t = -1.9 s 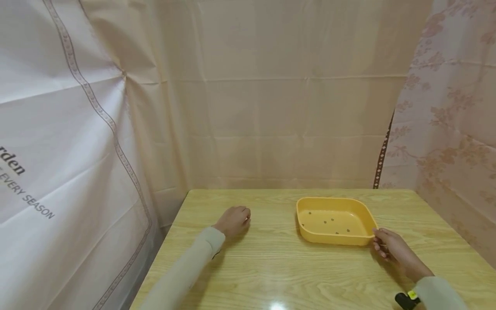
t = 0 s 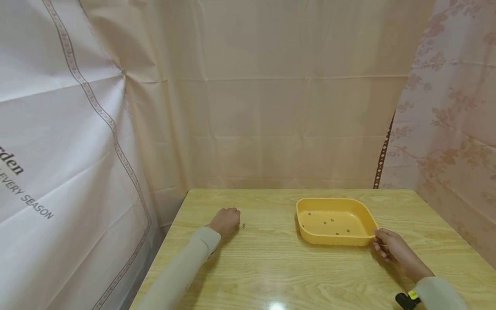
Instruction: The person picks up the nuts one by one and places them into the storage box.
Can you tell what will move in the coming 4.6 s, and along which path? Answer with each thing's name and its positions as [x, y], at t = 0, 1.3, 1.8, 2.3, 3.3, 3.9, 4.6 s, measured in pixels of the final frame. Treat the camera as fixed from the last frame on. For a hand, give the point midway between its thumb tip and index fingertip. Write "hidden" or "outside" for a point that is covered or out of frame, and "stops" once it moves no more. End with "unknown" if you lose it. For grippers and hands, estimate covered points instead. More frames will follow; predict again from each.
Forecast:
left hand: [237, 220] [239, 219] [242, 218] [245, 217] [250, 217] [254, 217] [260, 216]

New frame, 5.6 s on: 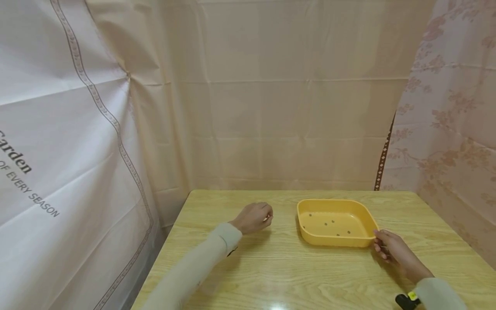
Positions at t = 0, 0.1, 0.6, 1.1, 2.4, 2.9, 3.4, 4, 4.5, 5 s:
small metal nut: [268, 218] [270, 218] [276, 217] [284, 218] hidden [348, 214] stops
left hand: [272, 216] [273, 216] [280, 216] [287, 217] [304, 224] [302, 224] [287, 224] [265, 224] [252, 225] [243, 225]

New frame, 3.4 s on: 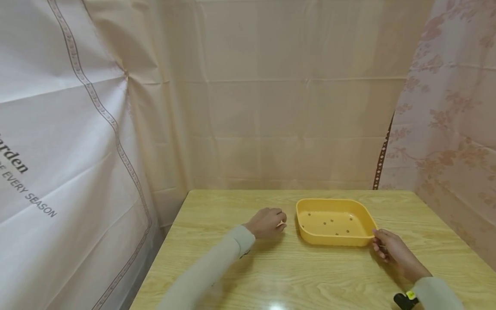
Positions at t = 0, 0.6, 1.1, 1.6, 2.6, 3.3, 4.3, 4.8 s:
left hand: [286, 224] [264, 224] [251, 225] [242, 224] stops

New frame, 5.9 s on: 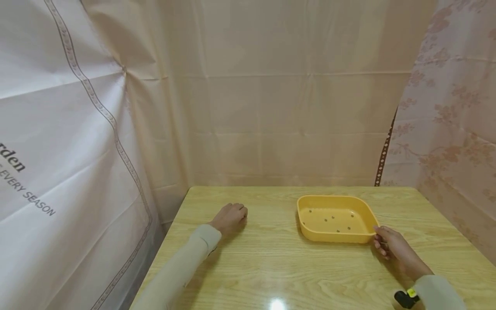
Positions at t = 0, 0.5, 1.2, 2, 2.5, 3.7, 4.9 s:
small metal nut: hidden hidden hidden [259, 214] [264, 214] [282, 214] hidden
left hand: [247, 219] [249, 218] [253, 216] [262, 214] [267, 214] [285, 215] [302, 218]

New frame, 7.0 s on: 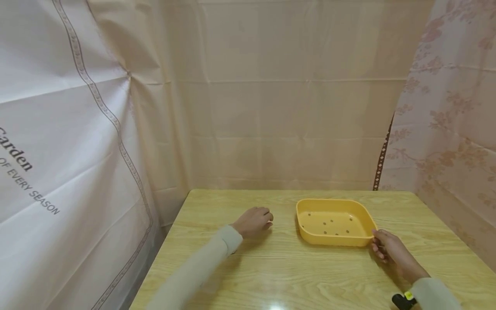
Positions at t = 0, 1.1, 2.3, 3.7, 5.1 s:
left hand: [272, 223] [239, 227] stops

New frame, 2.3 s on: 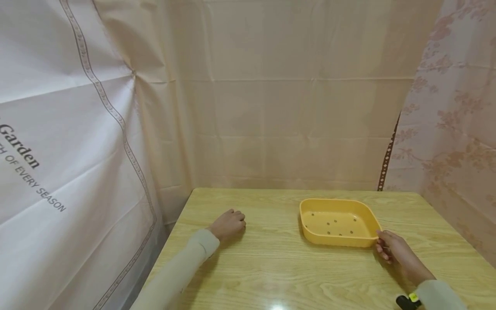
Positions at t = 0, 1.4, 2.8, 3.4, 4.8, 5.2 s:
left hand: [241, 228] [241, 225] [239, 224] [244, 223] [253, 219] [259, 217]

